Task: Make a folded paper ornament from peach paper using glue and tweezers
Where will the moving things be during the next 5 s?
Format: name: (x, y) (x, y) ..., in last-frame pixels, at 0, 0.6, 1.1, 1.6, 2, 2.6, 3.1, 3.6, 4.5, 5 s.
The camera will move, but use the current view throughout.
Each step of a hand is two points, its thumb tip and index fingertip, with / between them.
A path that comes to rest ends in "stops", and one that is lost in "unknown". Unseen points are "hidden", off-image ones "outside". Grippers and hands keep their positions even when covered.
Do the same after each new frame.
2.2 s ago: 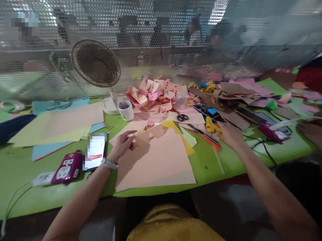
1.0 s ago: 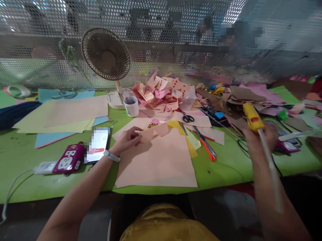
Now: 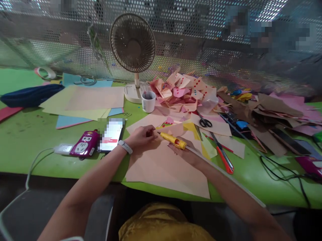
yellow hot glue gun: (174, 141) (180, 144) (178, 148) (178, 150) (178, 150) (178, 150) (179, 151) (192, 141) (250, 131) (237, 137)
folded peach paper ornament: (162, 136) (163, 137) (163, 138) (163, 140) (163, 140) (164, 139) (165, 138) (166, 139) (170, 135) (169, 134)
left hand: (157, 137)/(155, 135) (163, 137)/(157, 137) (163, 140)/(158, 138) (161, 140)/(158, 138) (161, 140)/(158, 139) (160, 142)/(157, 139) (161, 143)/(157, 141) (157, 143)/(154, 140) (160, 139)/(155, 138) (159, 138)/(155, 138)
right hand: (169, 145)/(172, 146) (175, 146)/(176, 146) (176, 150)/(174, 146) (177, 151)/(174, 146) (177, 151)/(173, 147) (177, 152)/(174, 147) (178, 153)/(175, 149) (187, 152)/(184, 154) (241, 138)/(249, 131) (241, 146)/(240, 138)

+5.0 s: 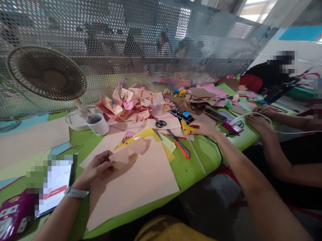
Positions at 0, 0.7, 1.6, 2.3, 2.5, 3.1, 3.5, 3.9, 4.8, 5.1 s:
folded peach paper ornament: (128, 151) (127, 157) stops
metal tweezers: (158, 135) (158, 135) (157, 133) (149, 129) (147, 129) (142, 131) stops
left hand: (116, 161)/(114, 162) (116, 166)/(113, 166) (119, 170)/(116, 169) stops
right hand: (191, 133)/(189, 127) (177, 132)/(174, 132) (159, 135)/(161, 135) (150, 122)/(150, 123) (145, 128)/(147, 130) (134, 131)/(136, 132) (137, 130)/(138, 131) stops

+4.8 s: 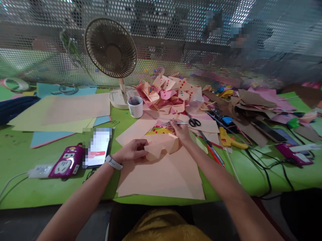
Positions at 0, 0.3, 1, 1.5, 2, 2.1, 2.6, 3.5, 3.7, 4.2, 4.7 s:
folded peach paper ornament: (162, 147) (162, 146) (162, 146) (162, 146) (157, 149) stops
metal tweezers: (175, 124) (175, 124) (175, 125) (177, 124) (167, 136) (167, 136) (168, 136) (168, 137) (168, 137) (169, 136) (166, 137)
left hand: (149, 155)/(146, 153) (150, 155)/(146, 153) (149, 155)/(146, 152) (150, 154)/(146, 152) (148, 150)/(146, 149) (148, 149)/(145, 148) (147, 146)/(145, 146) (147, 146)/(145, 146) (147, 144)/(145, 145) stops
right hand: (171, 120)/(170, 122) (170, 121)/(170, 122) (170, 121)/(170, 124) (174, 120)/(173, 121) (162, 133)/(161, 133) (162, 132)/(161, 133) (164, 132)/(162, 132) (164, 133)/(162, 133) (164, 133)/(162, 133) (165, 132)/(163, 132) (163, 134)/(161, 134)

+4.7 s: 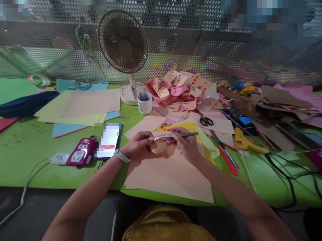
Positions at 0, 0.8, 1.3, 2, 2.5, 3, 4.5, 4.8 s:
yellow hot glue gun: (243, 141) (243, 141) (243, 141) (243, 139) (248, 142) hidden (177, 155) (176, 155)
metal tweezers: (176, 135) (179, 133) (190, 121) (191, 136) stops
left hand: (156, 140)/(152, 144) (156, 142)/(152, 144) (158, 144)/(152, 144) (156, 144)/(153, 143) (159, 152)/(155, 143) stops
right hand: (172, 131)/(170, 131) (178, 128)/(174, 128) (189, 124)/(185, 121) (247, 139)/(241, 130) (256, 148)/(256, 137) unknown

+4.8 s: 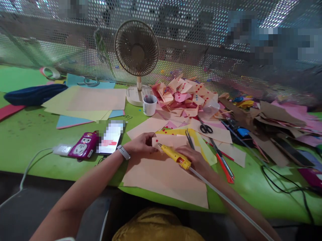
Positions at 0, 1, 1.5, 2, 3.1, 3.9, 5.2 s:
yellow hot glue gun: (176, 157) (181, 155) (269, 146) (263, 144) (242, 150) stops
metal tweezers: (190, 139) (190, 139) (190, 139) (190, 139) (190, 139) (200, 139) (181, 125)
right hand: (178, 164)/(174, 154) (180, 160)/(178, 154) (244, 154)/(232, 148) (254, 151)/(258, 147) (200, 144)/(203, 146) (201, 142)/(195, 137) (187, 119)/(183, 125)

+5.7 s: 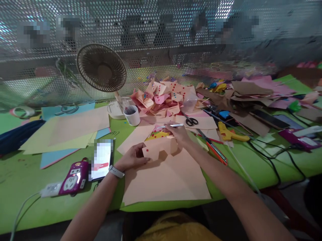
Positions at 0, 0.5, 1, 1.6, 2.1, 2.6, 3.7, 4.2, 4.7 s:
folded peach paper ornament: (159, 148) (159, 148) (159, 148) (159, 148) (159, 148) (160, 147) (160, 147) (152, 147) (149, 146)
metal tweezers: (172, 126) (170, 126) (170, 126) (170, 126) (170, 126) (170, 126) (171, 126) (163, 134) (161, 137)
small red gem: (147, 151) (147, 151) (147, 151) (147, 151) (147, 151) (147, 150) (147, 151) (142, 146) (139, 143)
left hand: (151, 160)/(146, 154) (151, 160)/(146, 154) (151, 161)/(146, 154) (151, 161)/(146, 154) (151, 161)/(147, 154) (151, 162)/(147, 154) (151, 161)/(147, 154) (147, 155)/(141, 149) (144, 151)/(139, 147)
right hand: (165, 125)/(166, 125) (164, 125)/(165, 126) (164, 125)/(165, 126) (164, 125)/(165, 126) (163, 125)/(164, 126) (164, 125)/(165, 126) (165, 124)/(167, 123) (159, 132)/(159, 128) (156, 134)/(158, 131)

